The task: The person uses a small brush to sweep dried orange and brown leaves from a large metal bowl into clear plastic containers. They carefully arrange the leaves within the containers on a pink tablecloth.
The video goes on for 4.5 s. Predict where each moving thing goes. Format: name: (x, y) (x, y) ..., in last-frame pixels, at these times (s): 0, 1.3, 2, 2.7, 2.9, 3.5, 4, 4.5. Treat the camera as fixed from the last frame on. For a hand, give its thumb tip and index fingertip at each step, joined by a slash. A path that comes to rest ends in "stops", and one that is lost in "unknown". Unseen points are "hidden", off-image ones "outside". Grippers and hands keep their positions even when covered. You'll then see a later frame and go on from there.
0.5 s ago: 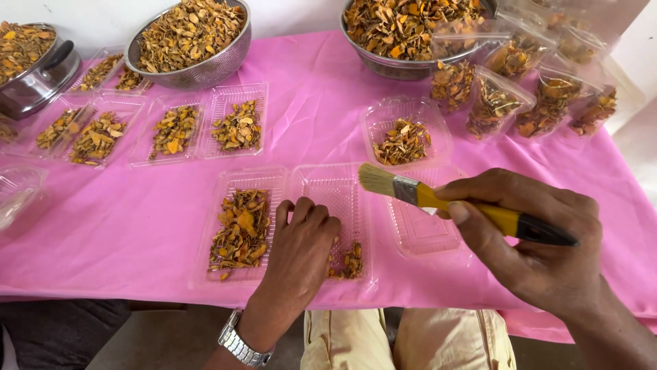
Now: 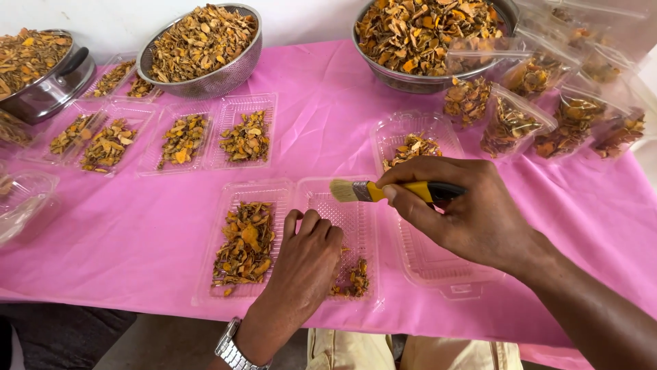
yellow-handled paintbrush: (395, 191) (449, 139) (496, 104) (459, 134) (423, 177) (504, 106) (479, 126) (474, 130)
left hand: (324, 252)/(331, 246) (353, 219)/(343, 212) (367, 192)/(373, 187) (322, 253)/(327, 248) (332, 208)/(334, 205) (392, 175)/(393, 184) (355, 307)/(359, 272) (340, 280)/(347, 278)
right hand: (389, 193)/(382, 189) (463, 138)/(447, 142) (504, 96)/(492, 96) (459, 131)/(448, 131) (426, 166)/(413, 166) (509, 99)/(496, 102) (483, 120)/(472, 118) (476, 125)/(464, 123)

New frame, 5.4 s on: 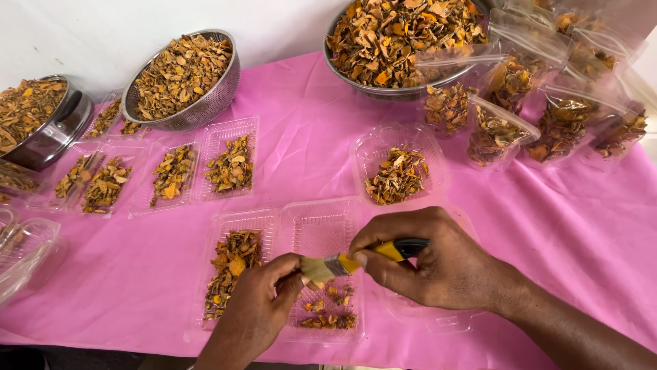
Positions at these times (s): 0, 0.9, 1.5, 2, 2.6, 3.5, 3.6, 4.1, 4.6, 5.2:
yellow-handled paintbrush: (364, 257) (366, 246) (366, 265) (382, 237) (473, 145) (418, 189) (415, 190) (409, 196) (401, 206) (397, 203)
left hand: (309, 276)/(316, 278) (317, 282)/(313, 284) (303, 271)/(313, 269) (319, 256)/(322, 254) (347, 250)/(341, 267) (323, 316)/(328, 306) (338, 325)/(334, 301) (328, 318)/(331, 316) (350, 302)/(358, 297) (374, 298)/(382, 295)
right hand: (359, 260)/(351, 262) (365, 245)/(356, 245) (359, 262)/(351, 274) (381, 237)/(375, 244) (478, 129)/(462, 138) (415, 183)/(409, 181) (412, 185)/(408, 181) (405, 192)/(399, 188) (396, 203)/(389, 198) (393, 199)/(388, 201)

